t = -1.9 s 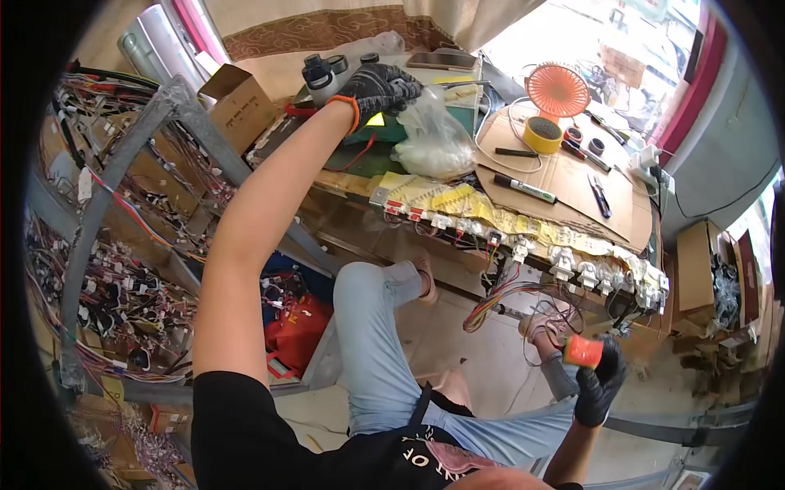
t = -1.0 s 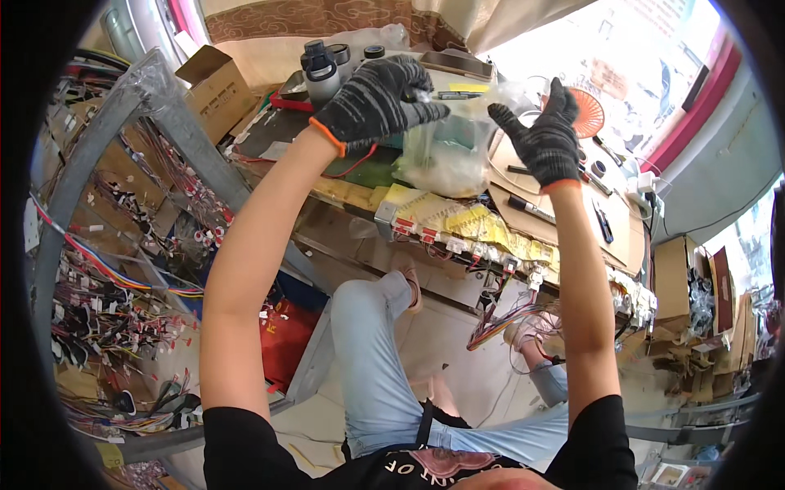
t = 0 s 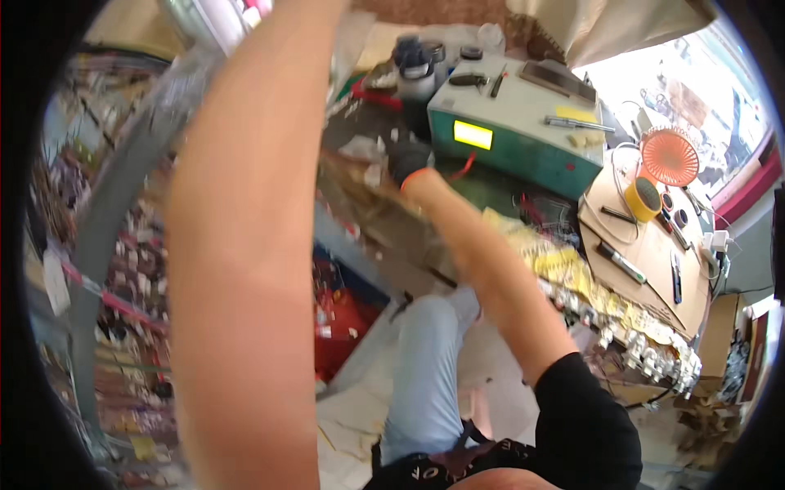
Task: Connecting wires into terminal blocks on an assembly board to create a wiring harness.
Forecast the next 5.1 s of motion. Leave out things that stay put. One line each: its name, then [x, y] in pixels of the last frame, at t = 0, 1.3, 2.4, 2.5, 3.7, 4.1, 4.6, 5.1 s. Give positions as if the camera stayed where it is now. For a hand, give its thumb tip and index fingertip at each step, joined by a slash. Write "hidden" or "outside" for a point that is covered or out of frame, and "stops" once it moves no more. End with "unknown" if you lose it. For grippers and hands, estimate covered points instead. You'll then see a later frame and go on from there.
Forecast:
crumpled white tissue: [364, 149] [522, 253] [403, 155] stops
black-handled screwdriver: [617, 216] [617, 216] [617, 216] [617, 216] hidden [516, 345] stops
left hand: outside [401, 191]/[400, 166] [489, 342]/[508, 333] [506, 374]/[527, 364] [484, 302]/[486, 288] [483, 306]/[487, 297] stops
right hand: [392, 151]/[393, 133] [523, 261]/[521, 256] [623, 346]/[597, 315] [629, 354]/[609, 309] [555, 357]/[556, 346] [507, 363]/[514, 350] [509, 358]/[517, 343] [512, 359]/[520, 344]

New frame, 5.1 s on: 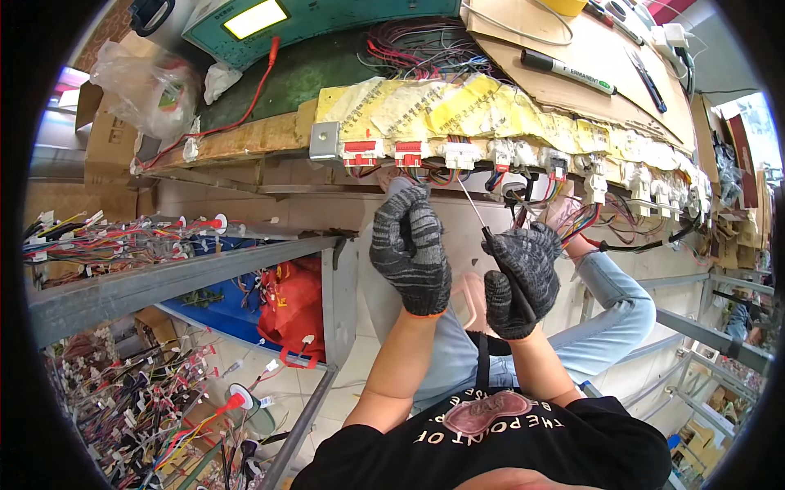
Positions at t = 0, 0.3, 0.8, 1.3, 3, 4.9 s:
black-handled screwdriver: [493, 245] [495, 243] [499, 243] [493, 240] [599, 22] [599, 22]
white marker with black cap: [568, 72] [568, 72] [568, 72] [568, 72] [582, 76] [595, 82]
multicolored wiring harness: [569, 220] [569, 220] [569, 220] [569, 220] [569, 220] [562, 189]
left hand: [415, 211]/[414, 195] [416, 211]/[415, 196] [420, 209]/[419, 194] [438, 199]/[432, 182] [550, 84]/[551, 68] [465, 166]/[483, 147]
right hand: [495, 271]/[497, 243] [494, 270]/[496, 245] [496, 270]/[499, 245] [497, 261]/[498, 234] [615, 114]/[598, 157] [490, 203]/[491, 191]

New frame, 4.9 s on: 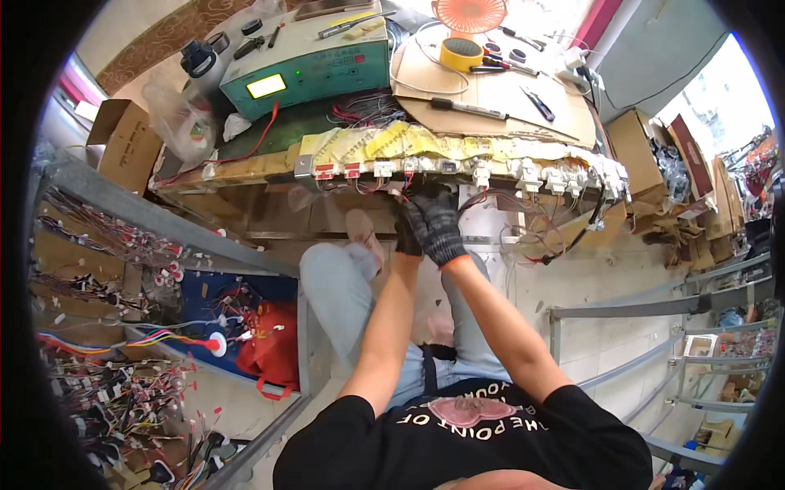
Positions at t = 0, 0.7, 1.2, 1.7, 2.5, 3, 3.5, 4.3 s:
multicolored wiring harness: [476, 202] [478, 300] [449, 248] [531, 362] [532, 379] [735, 342] hidden hidden
left hand: [404, 201]/[417, 185] [364, 370]/[348, 367] [404, 275]/[412, 260] [490, 426]/[485, 411] [519, 404]/[512, 389] unknown
right hand: [411, 211]/[412, 204] [555, 230]/[549, 201] [643, 132]/[643, 122] [541, 267]/[543, 267] [580, 193]/[588, 188] unknown

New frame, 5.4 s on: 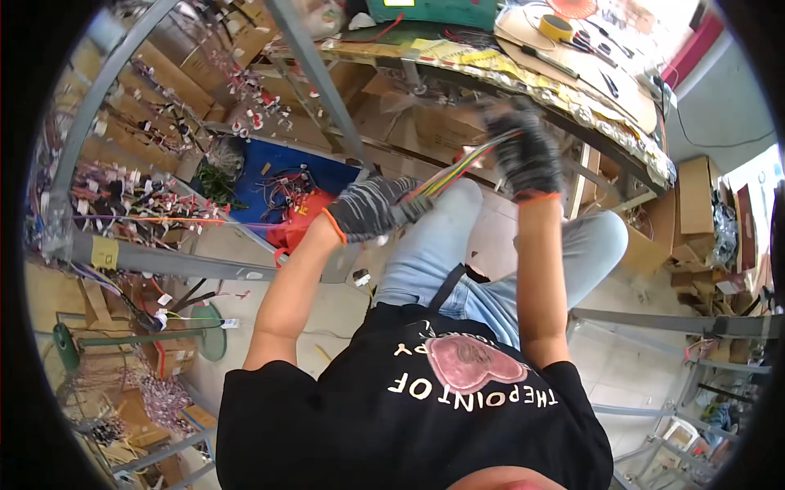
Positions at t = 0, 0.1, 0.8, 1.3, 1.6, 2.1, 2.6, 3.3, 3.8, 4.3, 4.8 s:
multicolored wiring harness: [451, 171] [464, 172] [573, 206] [547, 267] [569, 299] [505, 271] [413, 219] [383, 198] [374, 168] [371, 168] [382, 184]
left hand: [425, 229]/[437, 195] [409, 218]/[404, 196] [481, 84]/[532, 86] [639, 288]/[648, 299] [526, 281]/[543, 249] [462, 202]/[467, 198] [406, 235]/[394, 219] [349, 224]/[366, 180] [361, 204]/[362, 189] [361, 202]/[360, 196] [379, 204]/[375, 198]
right hand: [517, 113]/[511, 101] [561, 114]/[557, 109] [698, 188]/[682, 150] [646, 316]/[651, 313] [663, 352]/[669, 344] [577, 323]/[588, 315] [431, 231]/[441, 216] [461, 136]/[442, 131] [438, 94]/[431, 90] [423, 89]/[412, 86] [451, 138]/[443, 124]

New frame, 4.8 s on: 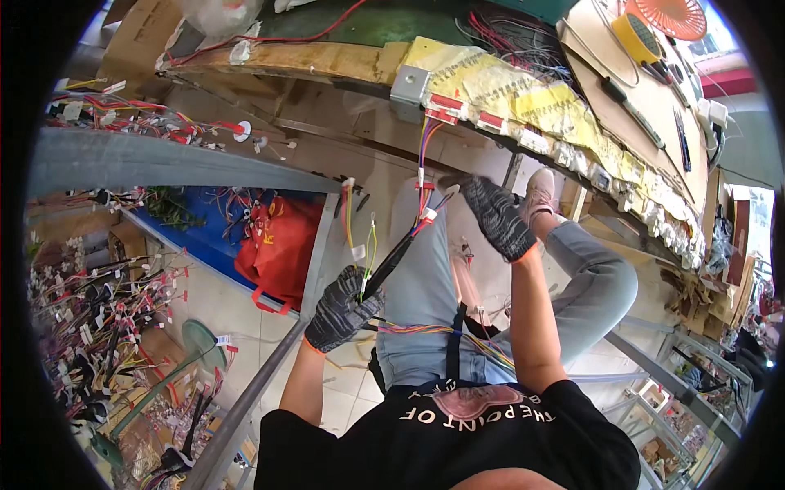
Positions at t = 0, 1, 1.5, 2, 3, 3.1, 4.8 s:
multicolored wiring harness: [378, 284] [419, 259] [421, 256] [425, 264] [437, 271] [439, 269] [481, 255]
left hand: [376, 300]/[369, 289] [408, 245]/[412, 242] [414, 241]/[411, 216] [421, 248]/[426, 227] [432, 252]/[445, 245] [436, 253]/[450, 245] [480, 328]/[480, 321]
right hand: [469, 203]/[457, 182] [482, 165]/[485, 160] [478, 152]/[477, 152] [487, 153]/[482, 148] [525, 216]/[520, 219] [522, 208]/[516, 204] [575, 196]/[561, 202]

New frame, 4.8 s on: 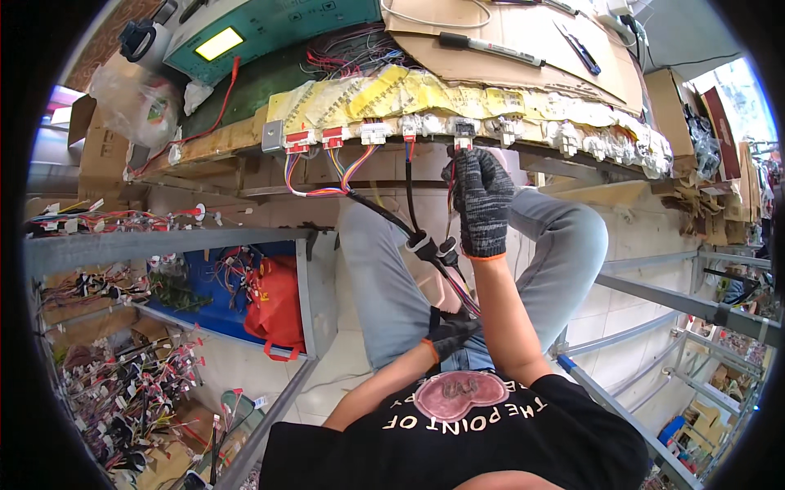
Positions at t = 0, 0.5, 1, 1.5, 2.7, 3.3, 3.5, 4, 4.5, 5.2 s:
multicolored wiring harness: [429, 251] [447, 259] [469, 239] [454, 200] [479, 287] [497, 255] [497, 254] [538, 245] [544, 228] [559, 218]
left hand: [474, 322]/[474, 314] [481, 286]/[489, 275] [453, 272]/[462, 262] [506, 347]/[520, 343] [513, 328]/[522, 305] [516, 288]/[507, 258] [526, 282]/[519, 256] [521, 219]/[523, 207] [536, 185]/[537, 181] [542, 165]/[542, 173]
right hand: [463, 157]/[453, 169] [486, 220]/[482, 194] [497, 225]/[495, 219] [465, 186]/[459, 169] [536, 322]/[535, 304] [555, 266]/[561, 268] [555, 258]/[559, 265] [591, 205]/[582, 192] [584, 179]/[583, 165] [574, 247]/[574, 234]

